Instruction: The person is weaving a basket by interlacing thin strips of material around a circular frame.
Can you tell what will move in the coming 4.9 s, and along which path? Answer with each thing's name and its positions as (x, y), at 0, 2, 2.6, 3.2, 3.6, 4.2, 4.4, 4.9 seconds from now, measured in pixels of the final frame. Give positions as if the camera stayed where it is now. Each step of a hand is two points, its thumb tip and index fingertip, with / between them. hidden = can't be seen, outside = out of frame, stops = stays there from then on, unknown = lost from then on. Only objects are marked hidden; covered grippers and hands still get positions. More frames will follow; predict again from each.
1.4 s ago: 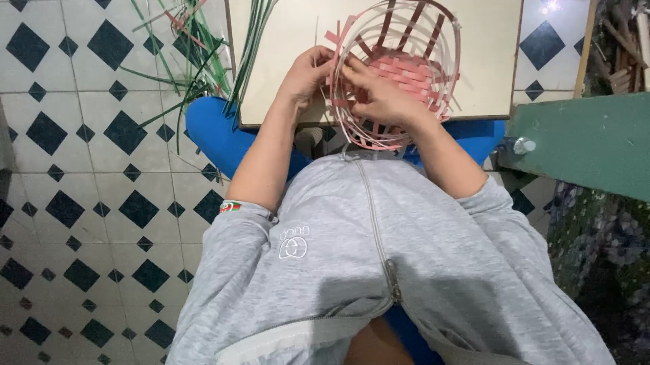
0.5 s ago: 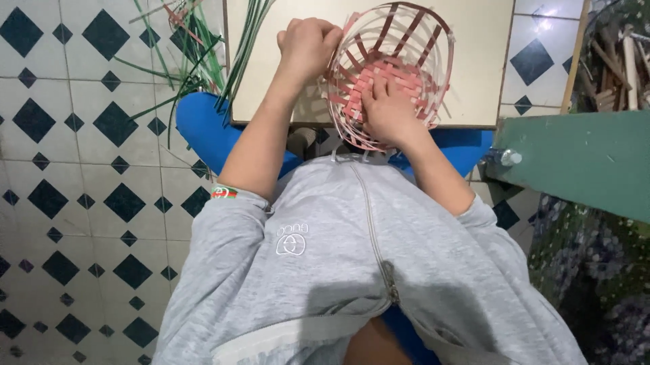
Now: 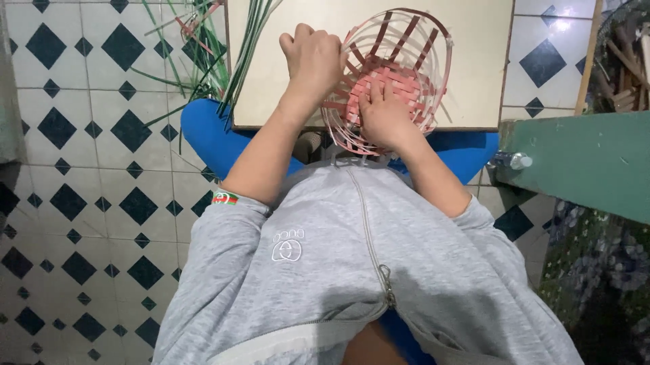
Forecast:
pink woven basket: (387, 81) hidden (358, 72) (386, 70) (384, 65) (378, 70) (378, 68) (384, 69)
right hand: (365, 122)/(362, 92) (412, 91)/(424, 69) (402, 84)/(414, 44) (441, 84)/(432, 81) (477, 46)/(471, 50) (447, 51)/(434, 48) (431, 47)/(426, 45) (434, 44)/(441, 52)

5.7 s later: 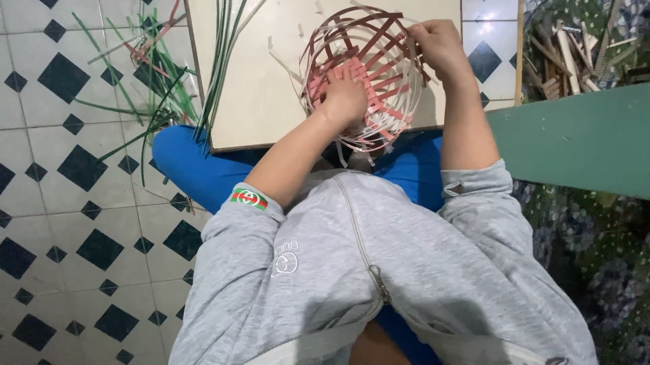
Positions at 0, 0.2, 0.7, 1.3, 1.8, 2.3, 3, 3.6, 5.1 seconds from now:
left hand: (362, 126)/(362, 84) (361, 125)/(362, 83) (359, 128)/(362, 85) (355, 126)/(362, 91) (360, 130)/(362, 91) (353, 127)/(359, 96) (359, 122)/(364, 80) (352, 119)/(369, 73) (350, 117)/(366, 75)
right hand: (413, 28)/(405, 43) (403, 32)/(397, 45) (389, 32)/(389, 43) (383, 34)/(391, 47) (392, 28)/(402, 45) (417, 25)/(412, 23) (395, 31)/(397, 43) (399, 32)/(402, 42) (426, 52)/(424, 49)

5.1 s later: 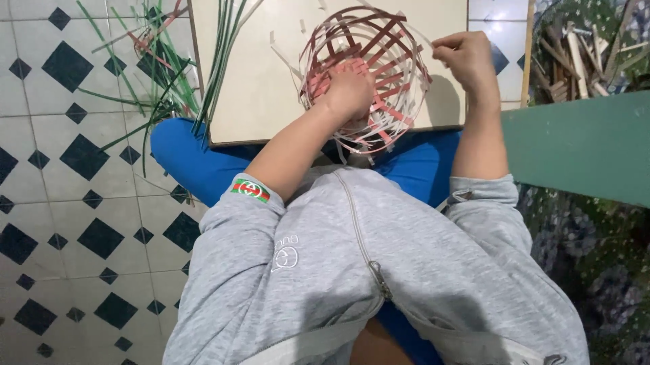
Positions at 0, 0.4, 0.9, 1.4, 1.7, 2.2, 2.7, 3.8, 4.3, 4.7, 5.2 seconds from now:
right hand: (432, 51)/(431, 47) (424, 58)/(421, 53) (428, 51)/(426, 45) (414, 46)/(418, 55) (417, 46)/(416, 55) (436, 35)/(428, 32) (429, 46)/(429, 38) (416, 46)/(418, 53) (426, 43)/(418, 50) (446, 74)/(440, 69) (424, 62)/(421, 82)

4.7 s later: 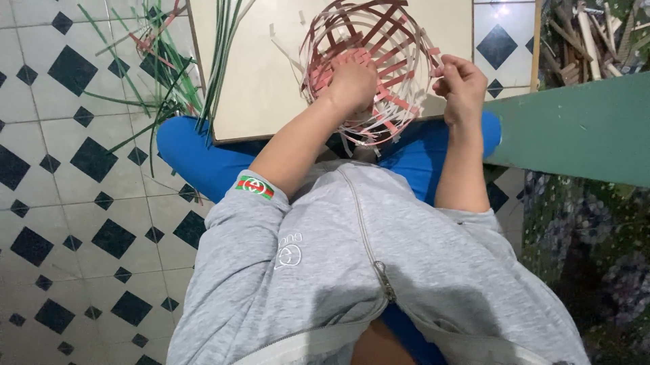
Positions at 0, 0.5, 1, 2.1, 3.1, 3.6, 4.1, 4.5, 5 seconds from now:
right hand: (450, 62)/(443, 56) (426, 50)/(424, 72) (423, 52)/(419, 55) (414, 64)/(420, 71) (440, 59)/(431, 56) (426, 28)/(418, 32) (418, 31)/(416, 37) (405, 42)/(416, 43) (415, 34)/(421, 39)

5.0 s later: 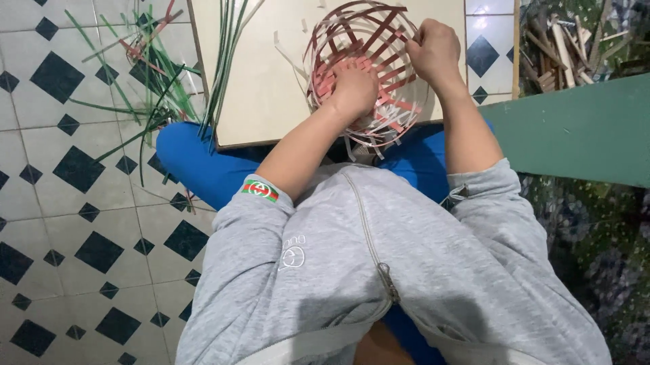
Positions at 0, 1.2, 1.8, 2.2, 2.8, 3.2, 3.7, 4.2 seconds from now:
pink woven basket: (367, 74) (370, 73) (357, 68) (351, 80) (376, 57) (357, 76) (352, 73) (350, 72)
left hand: (366, 96)/(375, 67) (365, 102)/(373, 72) (312, 58)/(284, 28) (307, 93)/(281, 69) (343, 112)/(297, 68) (323, 116)/(278, 85) (353, 105)/(366, 97) (359, 106)/(366, 102)
right hand: (413, 41)/(419, 45) (412, 97)/(432, 74) (410, 53)/(406, 27) (429, 50)/(431, 34) (442, 58)/(465, 12) (407, 87)/(418, 48) (419, 42)/(424, 17) (393, 35)/(399, 39)

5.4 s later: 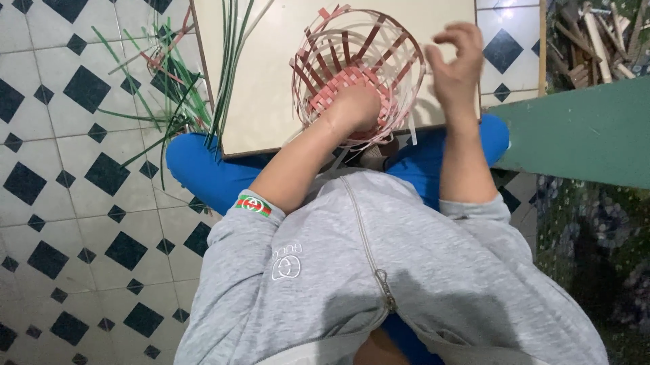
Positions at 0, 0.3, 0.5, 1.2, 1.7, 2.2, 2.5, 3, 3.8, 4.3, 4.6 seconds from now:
left hand: (361, 113)/(363, 118) (364, 105)/(372, 104) (367, 104)/(386, 79) (370, 103)/(389, 65) (367, 99)/(395, 58) (362, 97)/(390, 58) (362, 98)/(388, 58) (364, 101)/(389, 60) (372, 101)/(384, 64) (373, 100)/(385, 70) (368, 94)/(388, 62)
right hand: (427, 47)/(432, 45) (427, 103)/(423, 97) (411, 100)/(406, 90) (399, 78)/(396, 81) (393, 89)/(393, 77) (397, 88)/(394, 87) (406, 86)/(405, 75) (397, 30)/(399, 23) (390, 41)/(387, 42) (386, 43)/(385, 49) (392, 35)/(389, 39)

